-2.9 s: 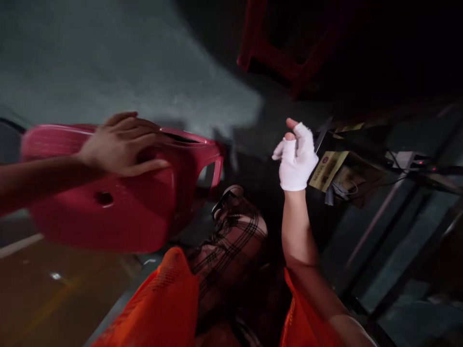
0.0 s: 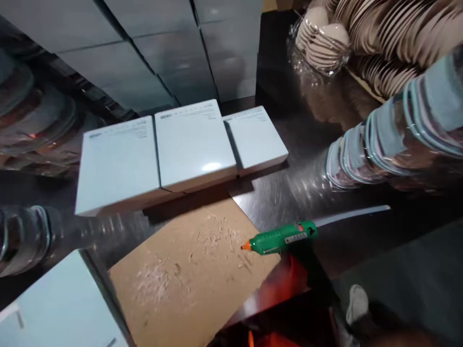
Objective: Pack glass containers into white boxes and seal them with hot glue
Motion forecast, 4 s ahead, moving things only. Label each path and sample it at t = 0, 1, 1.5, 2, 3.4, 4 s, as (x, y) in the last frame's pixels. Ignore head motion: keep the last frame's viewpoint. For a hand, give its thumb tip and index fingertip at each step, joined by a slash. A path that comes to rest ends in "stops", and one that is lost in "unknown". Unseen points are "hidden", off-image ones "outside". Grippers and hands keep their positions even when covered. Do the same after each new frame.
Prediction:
green hot glue gun: (284, 239) (284, 239) (294, 266) (310, 309) (319, 326) (297, 252)

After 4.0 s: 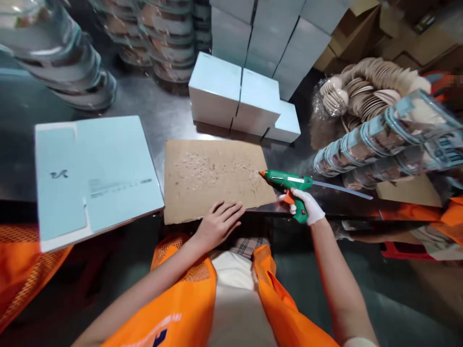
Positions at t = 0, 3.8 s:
white carton box: (98, 176) (237, 234)
left hand: (237, 220)/(247, 208) (232, 255)/(229, 230)
right hand: (288, 188)/(285, 193) (261, 227)/(260, 207)

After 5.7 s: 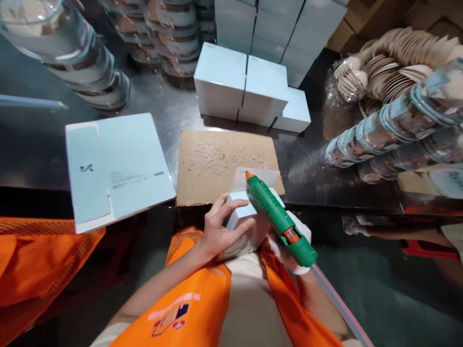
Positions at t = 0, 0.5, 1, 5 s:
green hot glue gun: (281, 220) (309, 212) hidden (304, 181)
white carton box: (246, 222) (248, 218) (240, 222) (260, 219)
left hand: (249, 217)/(245, 205) (240, 219)/(236, 207) (230, 219)/(224, 206) (226, 251)/(231, 192)
right hand: (265, 229)/(273, 231) (295, 225)/(293, 224) unknown

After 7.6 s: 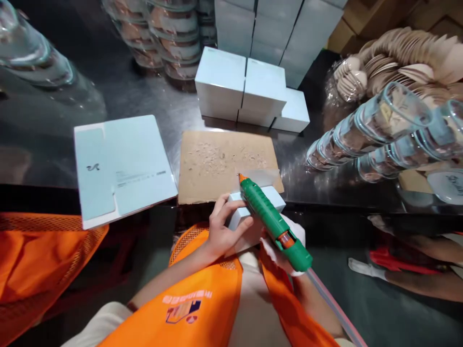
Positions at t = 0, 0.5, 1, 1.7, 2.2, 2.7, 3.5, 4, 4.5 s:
green hot glue gun: (275, 223) (289, 194) (298, 176) stops
white carton box: (251, 219) (247, 219) (244, 224) (247, 225) (247, 222) (247, 223) (253, 217) (325, 74) (303, 96)
left hand: (251, 217)/(246, 207) (237, 219)/(234, 207) (231, 213)/(230, 204) (229, 213)/(214, 186) (233, 219)/(235, 214) (231, 221)/(236, 215) (232, 200)/(240, 191) (164, 182)/(138, 155) (96, 168)/(85, 183)

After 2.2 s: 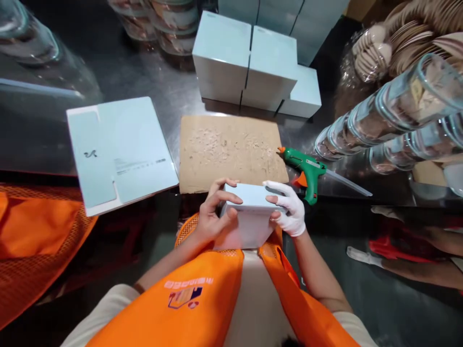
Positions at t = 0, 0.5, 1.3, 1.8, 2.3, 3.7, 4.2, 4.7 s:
white carton box: (250, 214) (250, 215) (257, 209) (346, 47) (316, 75) stops
white carton box: (122, 153) (122, 153) (122, 153) (122, 153) (122, 153) (237, 231) (249, 222) (260, 213)
left hand: (235, 211)/(238, 206) (234, 213)/(239, 207) (234, 191)/(244, 182) (161, 172)/(132, 142) (93, 155)/(85, 170) (220, 250)/(224, 206) unknown
right hand: (270, 216)/(265, 202) (269, 214)/(268, 205) (276, 225)/(287, 192) (356, 65)/(366, 53) (331, 76)/(331, 82) (280, 247)/(250, 241) unknown

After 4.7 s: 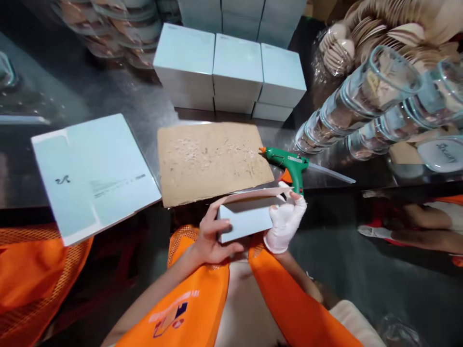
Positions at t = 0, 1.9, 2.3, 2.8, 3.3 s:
green hot glue gun: (287, 162) (298, 195) (304, 164) (279, 158) (280, 160)
white carton box: (250, 214) (239, 203) (237, 211) (241, 213) (239, 223)
left hand: (235, 244)/(226, 218) (232, 209)/(226, 198) (226, 206)/(220, 196) (227, 209)/(223, 199) (224, 213)/(220, 205)
right hand: (271, 206)/(286, 185) (279, 211)/(281, 208) (297, 175)/(288, 177) (281, 166)/(284, 165) (263, 222)/(254, 200)

